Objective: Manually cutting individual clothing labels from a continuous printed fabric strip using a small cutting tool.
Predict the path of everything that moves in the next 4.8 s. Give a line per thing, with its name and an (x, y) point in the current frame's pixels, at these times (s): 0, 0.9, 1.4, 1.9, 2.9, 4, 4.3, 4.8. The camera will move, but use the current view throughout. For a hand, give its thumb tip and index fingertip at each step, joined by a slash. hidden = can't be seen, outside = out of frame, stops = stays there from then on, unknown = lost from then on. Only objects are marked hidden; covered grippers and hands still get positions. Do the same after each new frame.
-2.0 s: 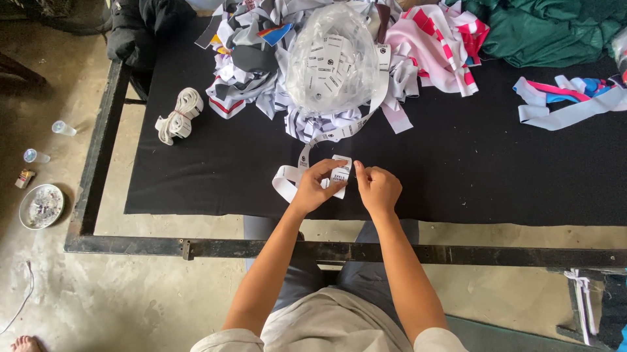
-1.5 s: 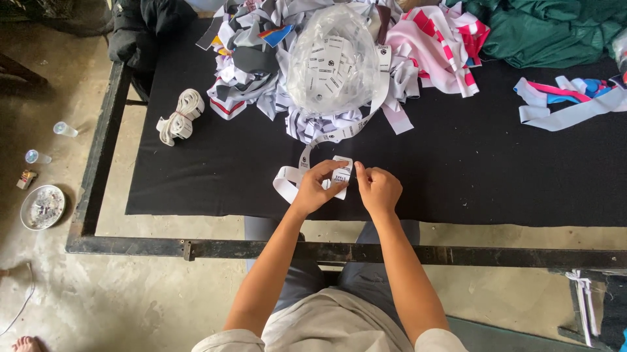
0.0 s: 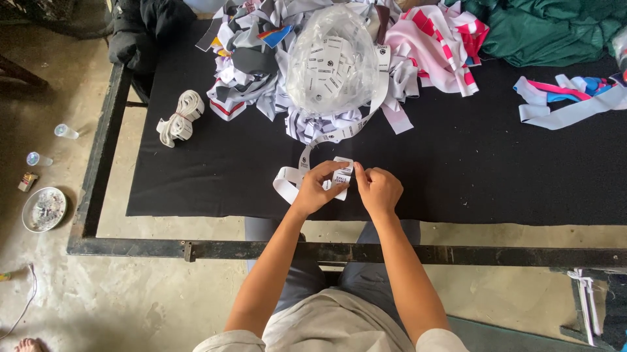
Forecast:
red and green thread snips: hidden (351, 171) (351, 172) (369, 174) (340, 58) (387, 170) (410, 164) (411, 173)
small white cut label: hidden hidden (347, 163) (339, 160) (329, 60) hidden hidden hidden
left hand: (347, 186)/(348, 165) (348, 186)/(348, 165) (349, 188)/(350, 166) (344, 183)/(341, 161) (342, 177)/(338, 156) (347, 184)/(345, 168) (342, 185)/(343, 161) (333, 168)/(335, 169)
right hand: (355, 164)/(367, 188) (355, 164)/(366, 188) (353, 165)/(365, 188) (384, 156)/(354, 164) (319, 69)/(335, 65) (355, 169)/(357, 161) (386, 156)/(391, 154) (387, 160)/(392, 144)

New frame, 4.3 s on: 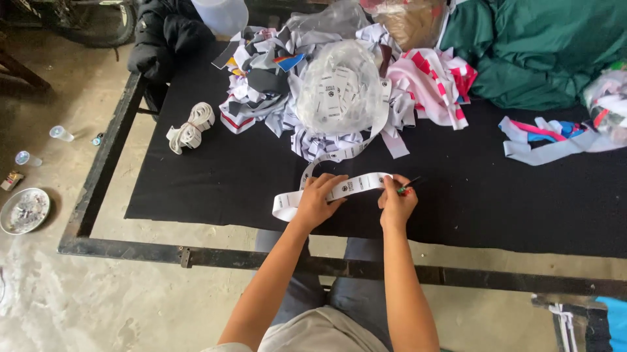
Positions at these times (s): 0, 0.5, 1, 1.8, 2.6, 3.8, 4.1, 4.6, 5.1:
long white printed label strip: (310, 174) (313, 170) (320, 167) (330, 184) (321, 173) (330, 168) (329, 166) stops
red and green thread snips: (408, 186) (410, 193) (365, 199) (424, 198) (434, 201) stops
left hand: (344, 201)/(347, 178) (337, 184)/(338, 185) (334, 183)/(339, 192) (334, 186)/(330, 177) (281, 162)/(280, 155) (318, 179)/(318, 163) (307, 178)/(307, 162) (305, 178)/(307, 164) (312, 182)/(311, 164)
right hand: (385, 176)/(390, 175) (388, 180)/(393, 166) (346, 196)/(344, 177) (409, 181)/(412, 166) (421, 182)/(432, 169) (423, 183)/(429, 170) (422, 183)/(425, 170) stops

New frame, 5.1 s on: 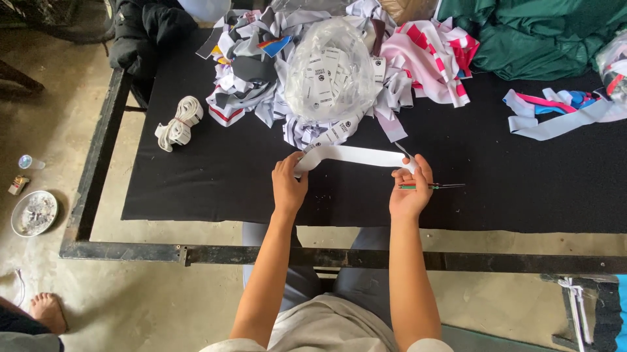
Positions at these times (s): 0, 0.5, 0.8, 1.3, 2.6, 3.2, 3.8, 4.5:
long white printed label strip: (323, 152) (326, 151) (319, 151) (316, 152) (323, 153) (305, 154) stops
red and green thread snips: (431, 186) (424, 182) (383, 182) (374, 187) (391, 184) (388, 183) (352, 193) (347, 199)
left hand: (305, 173)/(302, 154) (324, 176)/(313, 151) (347, 193)/(343, 162) (343, 188)/(338, 165) (339, 194)/(330, 151) (319, 179)/(327, 162) (312, 173)/(312, 158) (318, 179)/(324, 156)
right hand: (418, 169)/(420, 156) (403, 168)/(406, 153) (359, 181)/(350, 156) (351, 195)/(334, 174) (364, 182)/(357, 179) (363, 182)/(352, 178) (329, 201)/(320, 180) (330, 193)/(333, 164)

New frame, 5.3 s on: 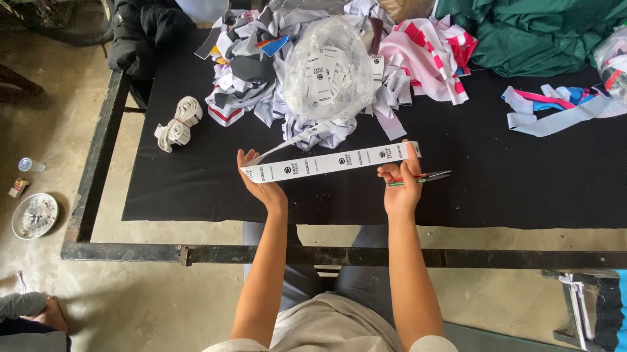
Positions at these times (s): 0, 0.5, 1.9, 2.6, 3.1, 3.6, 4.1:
long white printed label strip: (309, 166) (327, 167) (385, 169) (439, 258) (368, 142) (336, 161) (355, 141)
red and green thread snips: (420, 179) (379, 176) (436, 188) (411, 143) (396, 114) (376, 173) (406, 154)
left hand: (246, 177)/(239, 152) (328, 181)/(339, 170) (355, 196)/(348, 173) (345, 187)/(344, 186) (287, 172)/(291, 175) (255, 167)/(262, 161) (306, 158)/(281, 146)
right hand: (402, 165)/(408, 146) (370, 167)/(373, 161) (402, 167)/(406, 156) (428, 194)/(436, 185) (385, 113)/(390, 101) (361, 176)/(379, 184) (404, 156)/(405, 151)

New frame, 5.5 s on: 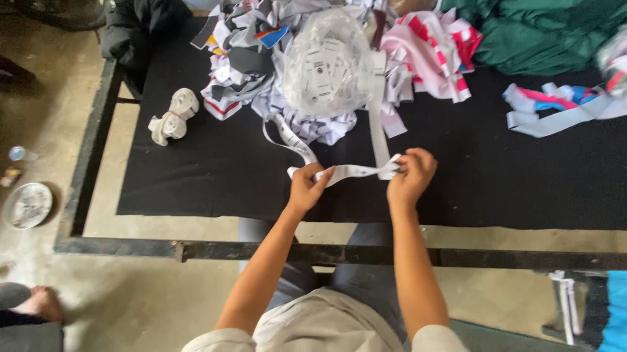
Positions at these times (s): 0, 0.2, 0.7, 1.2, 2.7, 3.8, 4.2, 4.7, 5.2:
long white printed label strip: (353, 171) (345, 167) (332, 158) (335, 157) (373, 165) (360, 165) (377, 167) (371, 157) (366, 168)
red and green thread snips: (400, 170) (376, 190) (337, 208) (343, 206) (407, 185) (350, 197) (433, 180) (363, 192) (339, 206)
left hand: (332, 170)/(326, 182) (329, 166)/(324, 180) (323, 165)/(321, 181) (333, 174)/(327, 181) (329, 177)/(323, 168) (330, 175)/(321, 151) (304, 159)/(293, 143) (314, 161)/(309, 152) (326, 171)/(324, 152)
right hand: (405, 156)/(398, 166) (381, 171)/(376, 169) (329, 192)/(323, 175) (332, 193)/(330, 174) (400, 170)/(425, 151) (340, 186)/(341, 165) (420, 165)/(446, 156) (356, 175)/(357, 172) (335, 192)/(328, 172)

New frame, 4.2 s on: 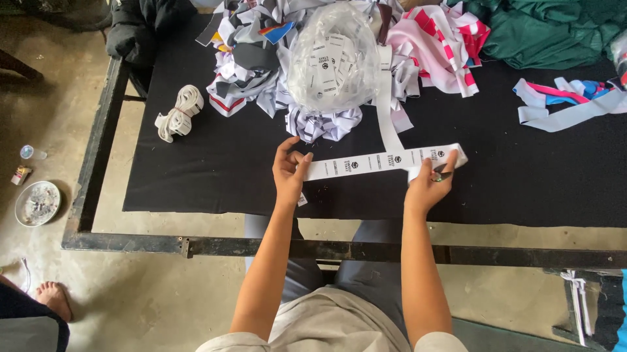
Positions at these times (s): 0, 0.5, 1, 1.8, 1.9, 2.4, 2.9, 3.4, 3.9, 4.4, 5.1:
red and green thread snips: (440, 175) (368, 188) (343, 202) (425, 171) (420, 171) (350, 196) (383, 182) (382, 183) (369, 187) (372, 182) (360, 168)
left hand: (308, 155)/(297, 138) (318, 156)/(313, 147) (331, 166)/(329, 147) (331, 168)/(334, 155) (324, 162)/(325, 149) (329, 165)/(325, 144) (331, 168)/(340, 154) (325, 163)/(340, 154) (344, 177)/(337, 147) (348, 183)/(349, 164) (331, 171)/(327, 154)
right hand: (426, 161)/(453, 151) (361, 171)/(362, 167) (339, 188)/(333, 167) (418, 159)/(444, 144) (416, 157)/(441, 141) (340, 186)/(336, 163) (369, 172)/(378, 145) (367, 173)/(377, 147) (348, 186)/(345, 160) (353, 181)/(348, 159) (358, 169)/(359, 164)

